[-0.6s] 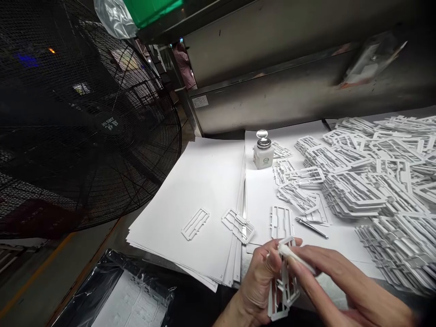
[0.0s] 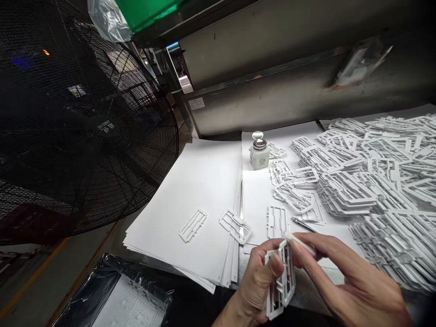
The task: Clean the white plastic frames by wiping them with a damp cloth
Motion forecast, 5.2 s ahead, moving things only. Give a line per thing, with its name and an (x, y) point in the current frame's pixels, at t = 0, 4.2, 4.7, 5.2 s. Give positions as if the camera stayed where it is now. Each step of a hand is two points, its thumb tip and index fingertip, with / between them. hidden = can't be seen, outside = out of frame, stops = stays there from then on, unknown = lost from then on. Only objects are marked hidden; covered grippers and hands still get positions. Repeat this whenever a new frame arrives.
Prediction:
white wiping cloth: (298, 243) (301, 301) (271, 186) (259, 140)
bunch of white plastic frames: (279, 282) (272, 265) (265, 272) hidden
left hand: (278, 256)/(297, 243) (254, 220)/(277, 227) (258, 223)/(268, 227) unknown
right hand: (300, 248)/(296, 240) (306, 311)/(292, 295) unknown

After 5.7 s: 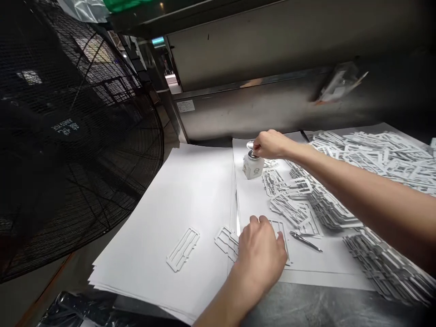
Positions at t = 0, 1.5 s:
white wiping cloth: (254, 150) (332, 313)
single white plastic frame: (281, 242) (291, 270)
left hand: (279, 233)/(270, 229) (290, 264)/(277, 262)
right hand: (251, 153)/(257, 152) (336, 324)/(319, 302)

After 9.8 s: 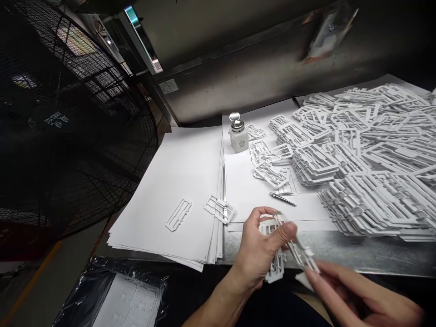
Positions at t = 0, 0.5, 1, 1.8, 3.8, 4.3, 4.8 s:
white wiping cloth: hidden (330, 289) (308, 260) (317, 270) (352, 241) (344, 240) (327, 240)
bunch of white plastic frames: (272, 253) (266, 258) (274, 264) (274, 258) (291, 276) stops
single white plastic frame: (297, 245) (304, 243) (298, 240) (297, 236) (313, 266) stops
left hand: (292, 223)/(276, 214) (291, 235)/(282, 217) (295, 236)/(285, 233) (292, 231)/(283, 230) (328, 262)/(332, 251) (328, 259)/(330, 249) (323, 257)/(325, 246)

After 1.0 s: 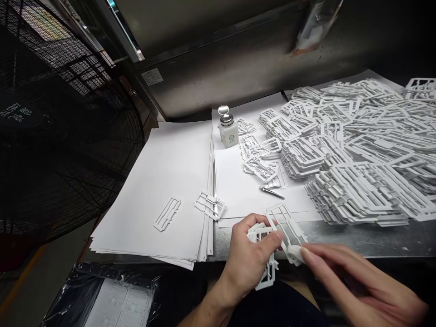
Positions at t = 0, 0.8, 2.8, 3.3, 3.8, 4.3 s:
white wiping cloth: (296, 253) (305, 261) (338, 232) (330, 232) (314, 232) (322, 268)
bunch of white plastic frames: (264, 259) (263, 253) (280, 269) (278, 269) (280, 271) (275, 263)
single white plastic frame: (287, 233) (286, 229) (301, 258) (299, 257) (299, 257) (289, 245)
left hand: (284, 229)/(275, 227) (281, 224)/(273, 224) (315, 253)/(318, 242) (315, 250)/(317, 240) (310, 249)/(312, 237) (294, 235)/(296, 225)
right hand: (310, 264)/(305, 257) (312, 264)/(303, 257) (332, 234)/(329, 226) (329, 236)/(317, 227) (327, 240)/(319, 230) (323, 269)/(309, 257)

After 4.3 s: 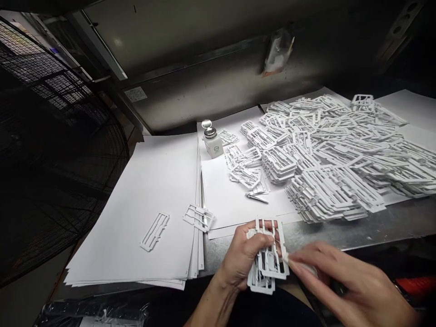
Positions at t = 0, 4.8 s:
bunch of white plastic frames: (261, 268) (259, 277)
single white plastic frame: (272, 248) (293, 262)
left hand: (275, 238)/(277, 228) (282, 246)/(265, 240)

